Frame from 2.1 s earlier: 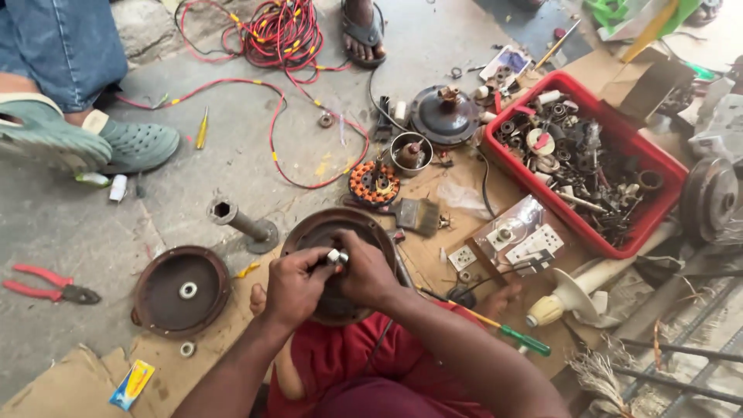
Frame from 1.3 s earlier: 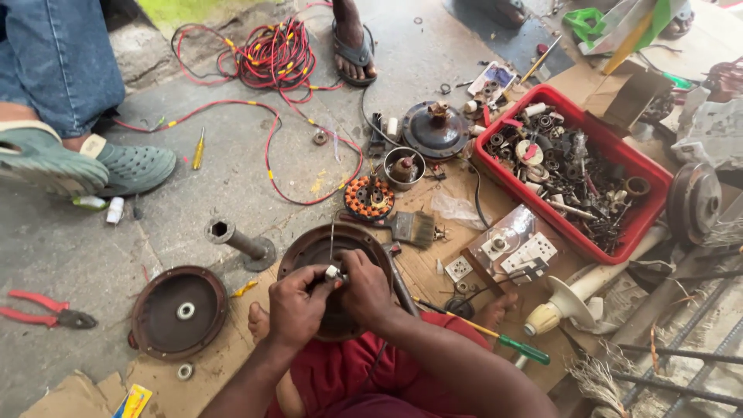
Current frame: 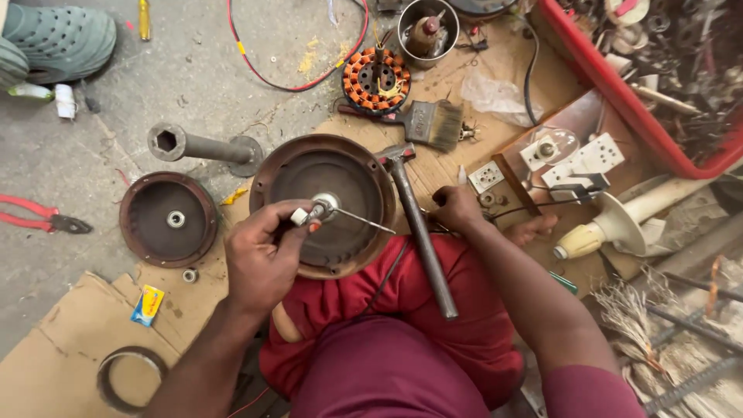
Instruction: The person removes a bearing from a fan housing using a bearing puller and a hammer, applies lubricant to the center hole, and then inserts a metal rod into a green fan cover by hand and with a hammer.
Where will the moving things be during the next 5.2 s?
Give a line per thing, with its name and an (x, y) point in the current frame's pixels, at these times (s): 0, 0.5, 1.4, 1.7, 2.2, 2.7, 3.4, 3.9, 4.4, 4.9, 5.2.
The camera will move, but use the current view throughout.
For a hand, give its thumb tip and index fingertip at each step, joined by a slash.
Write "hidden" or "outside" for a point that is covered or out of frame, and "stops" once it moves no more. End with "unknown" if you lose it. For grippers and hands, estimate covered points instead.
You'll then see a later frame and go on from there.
round brown and green fan housing: (323, 207) (329, 198) (332, 195) (331, 196) (339, 188) (338, 190) (346, 195) (342, 197) (339, 210) (337, 211) (343, 206)
threaded metal bearing puller: (313, 212) (311, 205) (313, 204) (316, 206) (326, 200) (323, 202) (327, 204) (329, 207) (328, 215) (325, 216) (334, 202)
thin metal rod: (363, 221) (367, 218) (365, 224) (368, 222) (374, 216) (383, 224) hidden hidden (372, 239) (380, 214) (383, 200)
long steel nail: hidden hidden hidden hidden (381, 183) (367, 194) (353, 207) (345, 209) (300, 215) (318, 234) (338, 236)
left hand: (307, 223)/(310, 204) (298, 217)/(302, 198) (301, 217)/(302, 201) (306, 220)/(309, 196) (307, 219)/(311, 194) (308, 219)/(312, 198) (311, 216)/(315, 195) (317, 223)/(316, 197) (316, 224)/(318, 200) (316, 220)/(315, 195) (300, 205)/(298, 183)
right hand: (434, 208)/(437, 197) (431, 217)/(435, 211) (427, 211)/(425, 211) (436, 186)/(439, 180) (400, 182)/(412, 163) (381, 196)/(392, 180) (349, 211)/(347, 208) (343, 227)/(343, 194) (293, 259)/(289, 225) (312, 248)/(306, 236) (337, 267)/(335, 250)

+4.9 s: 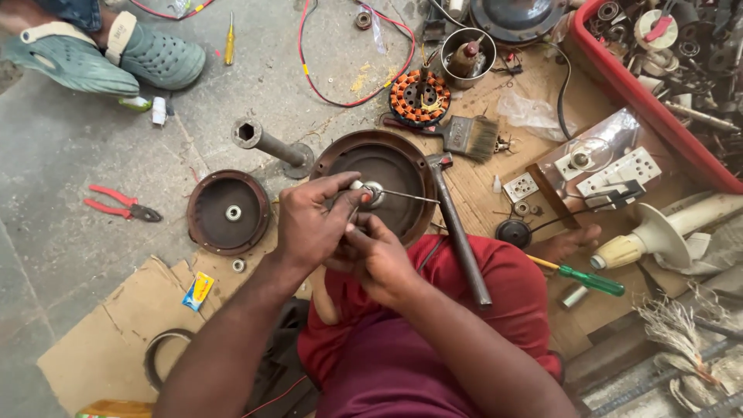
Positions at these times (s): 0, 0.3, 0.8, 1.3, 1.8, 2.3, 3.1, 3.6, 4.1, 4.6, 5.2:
round brown and green fan housing: (373, 192) (378, 188) (378, 205) (383, 206) (356, 214) (382, 195) (388, 198) (396, 192) (383, 209) (385, 192) (392, 182)
threaded metal bearing puller: (363, 190) (370, 188) (381, 212) (385, 213) (358, 218) (380, 190) (387, 198) (396, 184) (383, 210) (389, 186) (395, 171)
thin metal rod: (410, 196) (413, 184) (413, 177) (410, 205) hidden hidden hidden hidden hidden hidden hidden
long steel nail: (354, 216) (371, 218) (407, 223) (408, 195) (383, 207) (390, 164) (363, 208) (364, 201) (365, 193) (417, 186) (387, 179)
left hand: (356, 193)/(357, 173) (342, 184)/(341, 167) (400, 182)/(398, 164) (422, 180)/(428, 177) (430, 267)/(412, 211) (377, 252)/(375, 241) (339, 216)/(313, 187) (381, 205)/(345, 146) (376, 221)/(361, 137) (387, 215)/(335, 137) (380, 182)/(329, 151)
right hand: (349, 227)/(343, 218) (369, 244)/(368, 232) (435, 236)/(429, 228) (434, 177)/(432, 168) (411, 200)/(409, 190) (401, 139)/(400, 128) (346, 181)/(330, 178) (377, 167)/(365, 158) (392, 232)/(376, 195) (431, 187)/(432, 171) (427, 158)/(406, 152)

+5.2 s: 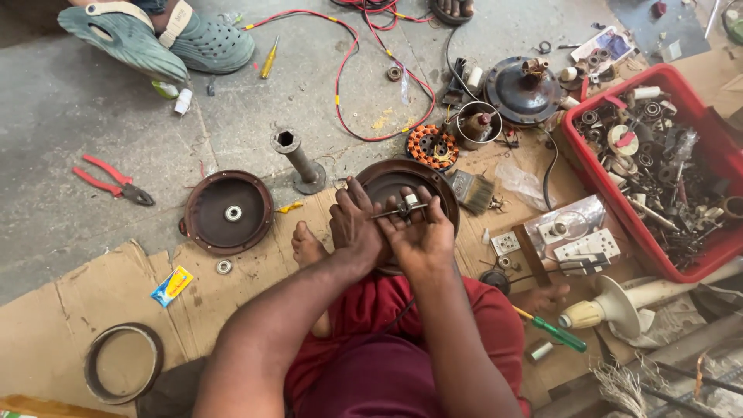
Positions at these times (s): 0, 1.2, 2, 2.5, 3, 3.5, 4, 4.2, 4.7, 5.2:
round brown and green fan housing: (403, 214) (394, 213) (273, 336) (272, 297) (268, 276) (259, 300) (261, 347) (275, 324) (279, 322) (280, 301)
threaded metal bearing puller: (407, 204) (389, 197) (292, 314) (295, 275) (292, 254) (275, 279) (291, 321) (304, 300) (309, 306) (319, 283)
thin metal rod: hidden hidden hidden hidden hidden hidden hidden hidden (271, 303) (281, 291)
long steel nail: (399, 210) (406, 198) hidden hidden hidden (264, 300) hidden hidden hidden (319, 277)
left hand: (389, 213)/(347, 176) (375, 227)/(332, 188) (259, 359)/(226, 276) (248, 305)/(252, 235) (253, 278)/(267, 233) (240, 283)/(217, 252) (219, 313)/(224, 286) (251, 287)/(238, 279) (266, 278)/(235, 289) (265, 261)/(250, 276)
right hand: (439, 199)/(420, 190) (376, 189)/(395, 177) (271, 304)/(281, 297) (281, 278)/(279, 245) (283, 248)/(277, 225) (266, 273)/(278, 246) (274, 307)/(280, 310) (290, 277)/(288, 283) (305, 274)/(293, 246) (298, 286)/(289, 236)

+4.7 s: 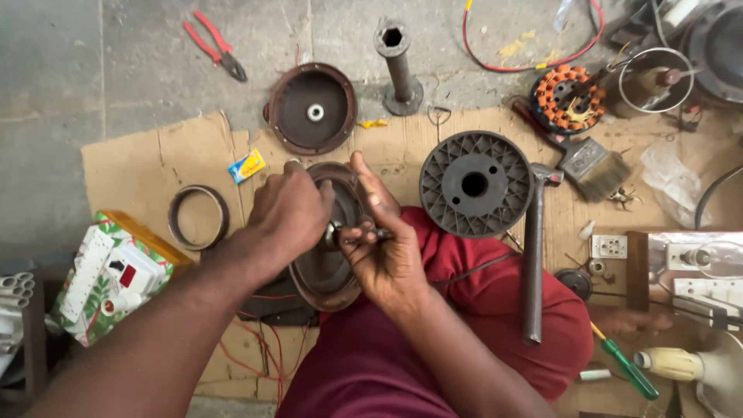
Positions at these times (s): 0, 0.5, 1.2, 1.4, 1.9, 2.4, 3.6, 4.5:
round brown and green fan housing: (326, 237) (335, 216) (338, 213) (347, 211) (350, 203) (345, 194) (334, 232) (335, 224)
threaded metal bearing puller: (360, 236) (380, 214) (378, 211) (387, 207) (390, 201) (385, 198) (371, 236) (373, 225)
thin metal rod: (326, 214) (340, 205) (341, 199) hidden hidden hidden (329, 195) (344, 184)
long steel nail: hidden (383, 209) (396, 202) (400, 200) (409, 195) (392, 184) (385, 224) (389, 218)
left hand: (329, 186)/(297, 185) (334, 168)/(317, 177) (382, 102)/(356, 121) (395, 86)/(374, 104) (399, 93)/(386, 96) (400, 90)/(370, 103) (303, 225)/(308, 171) (342, 180)/(340, 164)
right hand: (367, 202)/(367, 164) (357, 209)/(368, 150) (357, 197)/(362, 187) (373, 188)/(378, 156) (367, 194)/(389, 142) (358, 204)/(384, 147) (357, 229)/(372, 225) (352, 217)/(371, 209)

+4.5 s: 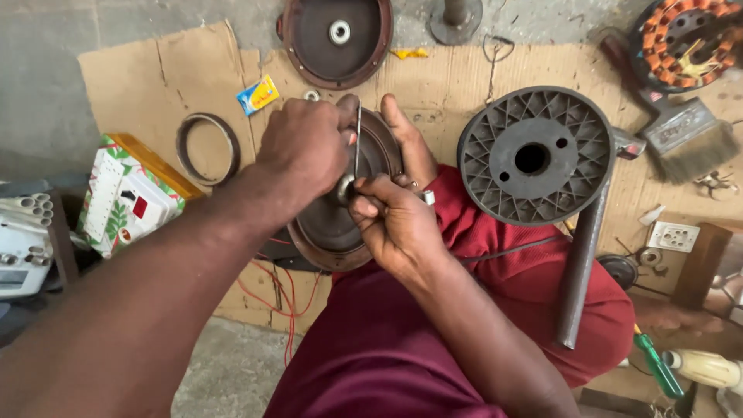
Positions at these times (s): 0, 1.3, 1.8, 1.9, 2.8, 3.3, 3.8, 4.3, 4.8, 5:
round brown and green fan housing: (345, 189) (343, 214) (349, 218) (350, 218) (367, 202) (378, 221) (424, 264) (414, 293) (406, 263) (401, 260)
threaded metal bearing puller: (389, 194) (393, 216) (396, 217) (399, 217) (423, 188) (433, 209) (479, 215) (458, 239) (448, 237) (448, 237)
thin metal rod: (358, 142) (354, 166) (353, 172) (354, 174) hidden hidden hidden hidden hidden hidden
long steel nail: (409, 187) (407, 200) (394, 222) (398, 221) (423, 208) (440, 223) (458, 207) (461, 243) (447, 230) (445, 231)
left hand: (356, 138)/(354, 116) (357, 164)/(348, 130) (349, 175)/(345, 118) (340, 180)/(346, 117) (363, 182)/(355, 114) (363, 198)/(368, 116) (443, 214)/(415, 136) (424, 263)/(403, 260) (415, 266)/(406, 239) (409, 266)/(406, 235)
right hand: (365, 182)/(388, 174) (376, 215)/(392, 187) (386, 238)/(388, 203) (390, 245)/(400, 208) (421, 244)/(437, 203) (441, 267)/(467, 227) (460, 243)/(501, 212) (459, 267)/(474, 241) (451, 233)/(476, 209) (447, 229)/(477, 202)

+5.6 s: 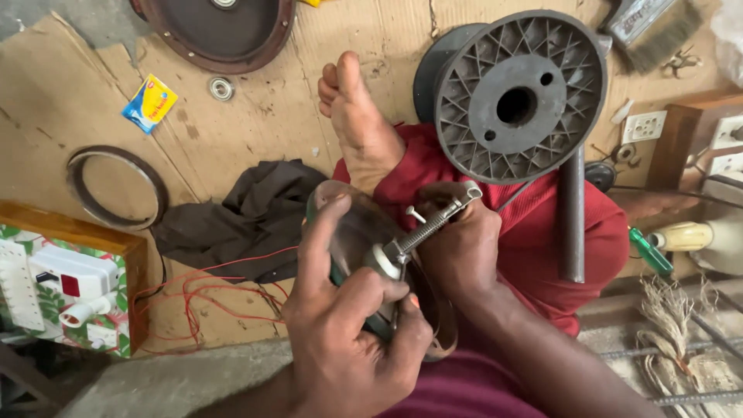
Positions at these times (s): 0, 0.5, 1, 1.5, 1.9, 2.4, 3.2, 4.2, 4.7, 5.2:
round brown and green fan housing: (381, 269) (378, 270) (375, 257) (362, 269) (330, 286) (332, 281) (310, 278) (253, 344) (503, 113) (449, 125)
threaded metal bearing puller: (431, 226) (426, 226) (428, 213) (407, 229) (370, 239) (363, 228) (341, 231) (235, 243) (561, 75) (484, 92)
thin metal rod: hidden hidden hidden hidden (320, 262) (310, 250) (269, 250) outside (463, 114) hidden
long steel nail: (419, 218) (419, 212) (419, 198) (407, 277) outside outside (360, 354) (741, 337) (626, 180) (575, 110)
black plastic spool: (517, 101) (517, 101) (517, 101) (517, 101) (517, 101) (472, 87) hidden hidden hidden hidden
left hand: (409, 307)/(391, 288) (412, 304)/(387, 295) (416, 293)/(389, 277) (356, 277)/(340, 278) (301, 239)/(281, 199) (294, 224)/(285, 203) (289, 247)/(262, 189) unknown
right hand: (412, 207)/(428, 192) (405, 212)/(421, 198) (409, 197)/(426, 183) (396, 242)/(413, 192) (514, 208)/(535, 182) (496, 119)/(503, 101) (398, 217)/(392, 186) (339, 106)/(332, 98) (617, 146)/(614, 123) (501, 136)/(494, 119)

